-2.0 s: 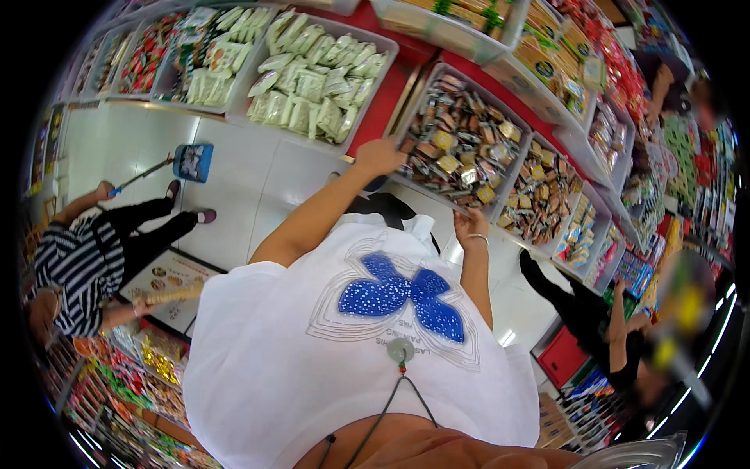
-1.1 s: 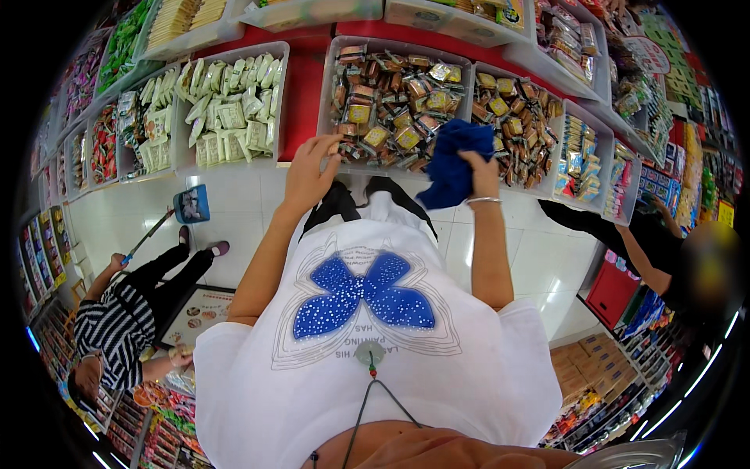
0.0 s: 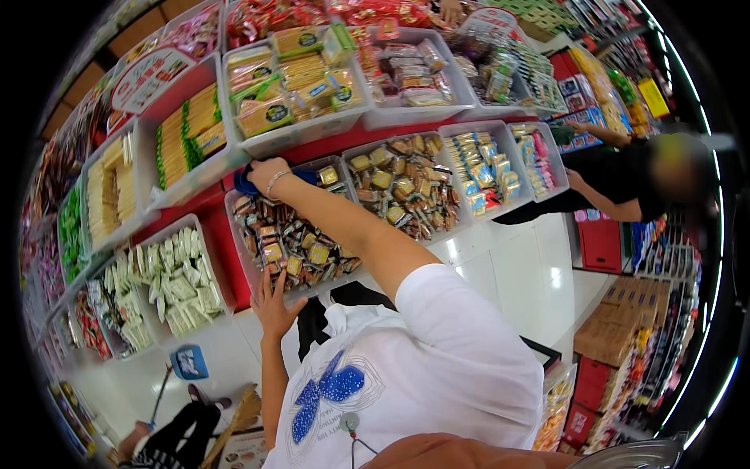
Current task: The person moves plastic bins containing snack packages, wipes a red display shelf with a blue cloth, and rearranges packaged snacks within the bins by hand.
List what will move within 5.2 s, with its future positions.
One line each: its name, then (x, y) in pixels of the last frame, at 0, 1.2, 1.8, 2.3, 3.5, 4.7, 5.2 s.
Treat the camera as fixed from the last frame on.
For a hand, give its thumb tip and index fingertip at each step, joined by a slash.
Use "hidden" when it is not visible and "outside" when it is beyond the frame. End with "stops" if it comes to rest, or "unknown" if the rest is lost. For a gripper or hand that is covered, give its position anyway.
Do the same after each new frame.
blue cloth: (248, 181) (329, 281) (306, 297) (311, 291) (258, 322) (253, 335) (293, 342)
clear bin of brown and gold snacks: (298, 229) (296, 233) (298, 230) (300, 230) (227, 208) stops
clear bin of pale green packets: (178, 279) (178, 279) (178, 279) (178, 279) (178, 279) (183, 300) (203, 293)
left hand: (306, 300)/(285, 271) (287, 298)/(276, 276) (281, 293)/(279, 275) (283, 293)/(282, 275) (227, 335)/(216, 324) (203, 354)/(200, 346) (211, 345)/(214, 336)
right hand: (264, 177)/(261, 176) (351, 289)/(335, 279) (329, 307)/(315, 299) (317, 278)/(316, 273) (254, 317)/(255, 307) (237, 316)/(245, 293) (283, 345)/(292, 327)

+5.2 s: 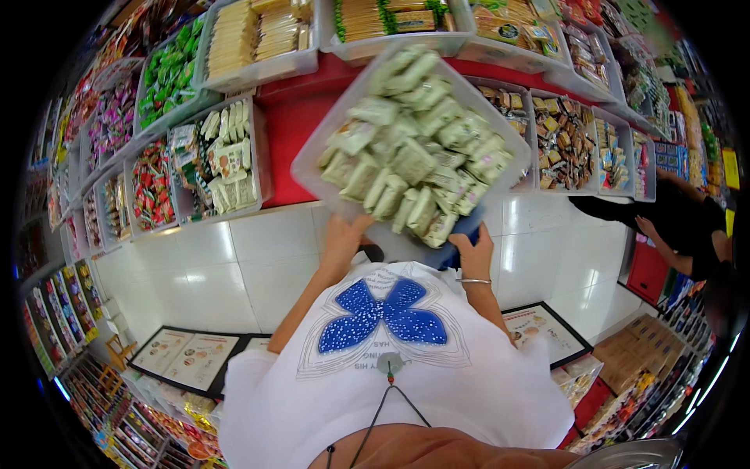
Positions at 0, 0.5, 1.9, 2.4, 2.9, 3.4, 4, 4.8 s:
blue cloth: (464, 234) (486, 262) (299, 145) (287, 130) (369, 110) (370, 166) (361, 105) (327, 169)
clear bin of pale green packets: (410, 150) (455, 160) (471, 162) (472, 159) (468, 161) (473, 165) (476, 165) (466, 162)
left hand: (371, 216)/(367, 209) (419, 184)/(402, 158) (324, 171)/(325, 150) (307, 145)/(301, 127) (384, 128)/(397, 113) (367, 147)/(376, 141) (352, 123)/(351, 104) (340, 186)/(336, 175)
right hand: (455, 234)/(463, 220) (500, 229)/(506, 223) (517, 210)/(518, 210) (519, 212)/(513, 211) (519, 216)/(512, 214) stops

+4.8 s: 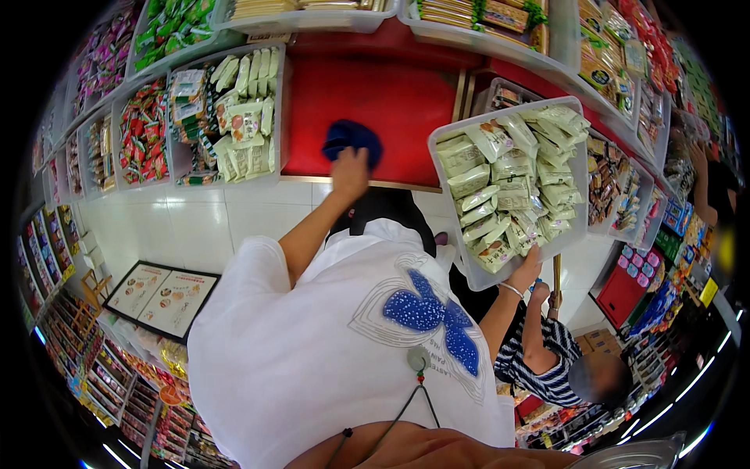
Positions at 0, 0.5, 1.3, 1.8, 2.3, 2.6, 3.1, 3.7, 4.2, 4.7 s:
blue cloth: (353, 141) (464, 91) (387, 53) (444, 104) (331, 152) (353, 202) (349, 209) (359, 199) (372, 197) (278, 223)
clear bin of pale green packets: (512, 188) (522, 194) (515, 188) (514, 191) (516, 182) (469, 177) (387, 131) (399, 120) (398, 115) (394, 128)
left hand: (364, 163)/(361, 150) (459, 117)/(465, 95) (387, 54)/(370, 47) (436, 144)/(440, 134) (325, 177)/(324, 167) (354, 216)/(349, 200) (340, 189)/(346, 193) (356, 177)/(361, 185) (358, 174)/(364, 180) (264, 230)/(273, 215)
right hand: (536, 246)/(533, 240) (540, 248)/(535, 241) (537, 247)/(533, 240) (537, 247)/(532, 239) (536, 246)/(539, 234) (518, 244)/(526, 228) (456, 139)/(462, 132) (453, 190)/(454, 180) (461, 189)/(459, 176) (391, 196)/(382, 193)

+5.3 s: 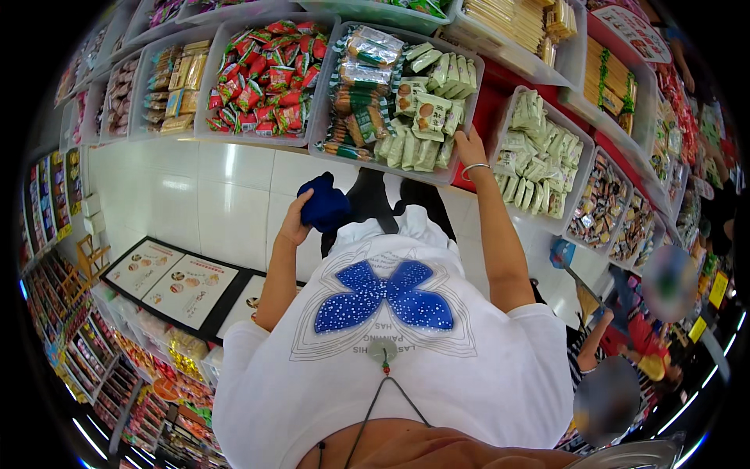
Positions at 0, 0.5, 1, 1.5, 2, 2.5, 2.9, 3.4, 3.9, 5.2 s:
blue cloth: (325, 204) (336, 175) (322, 198) (435, 227) (509, 208) (426, 133) (422, 128) stops
clear bin of mixed dark and pale green packets: (396, 102) (398, 109) (406, 119) (545, 200) (579, 234) stops
green striped biscuit packet: hidden hidden hidden (382, 65) (382, 65) (382, 65) (384, 62) (392, 68) (437, 79) (366, 67)
left hand: (308, 189)/(319, 188) (325, 143)/(335, 146) (310, 173)/(314, 169) (457, 202)/(454, 188) (534, 212)/(523, 201) (454, 163)/(440, 147) (374, 76)/(371, 51) (391, 77)/(394, 76) (387, 78)/(457, 93) (363, 74)/(370, 71)
right hand: (455, 132)/(459, 120) (453, 152)/(461, 134) (477, 186)/(483, 158) (549, 272)/(562, 253) (556, 282)/(561, 274) (574, 285)/(570, 276) stops

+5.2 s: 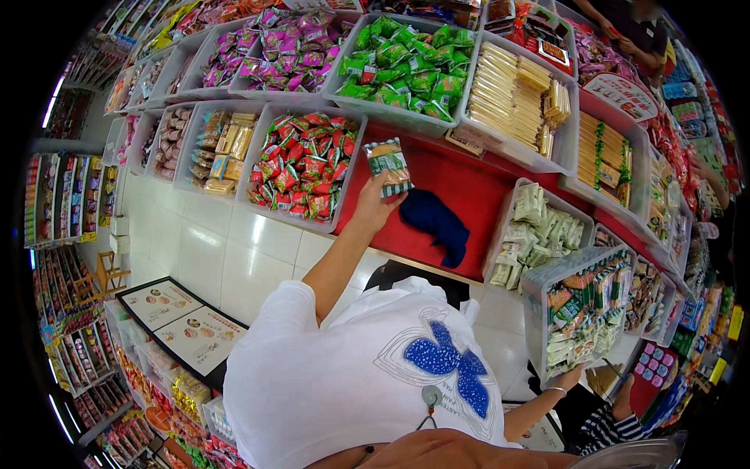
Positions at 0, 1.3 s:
green striped biscuit packet: (388, 168) (424, 186)
left hand: (385, 173)/(392, 169) (421, 202)/(414, 183)

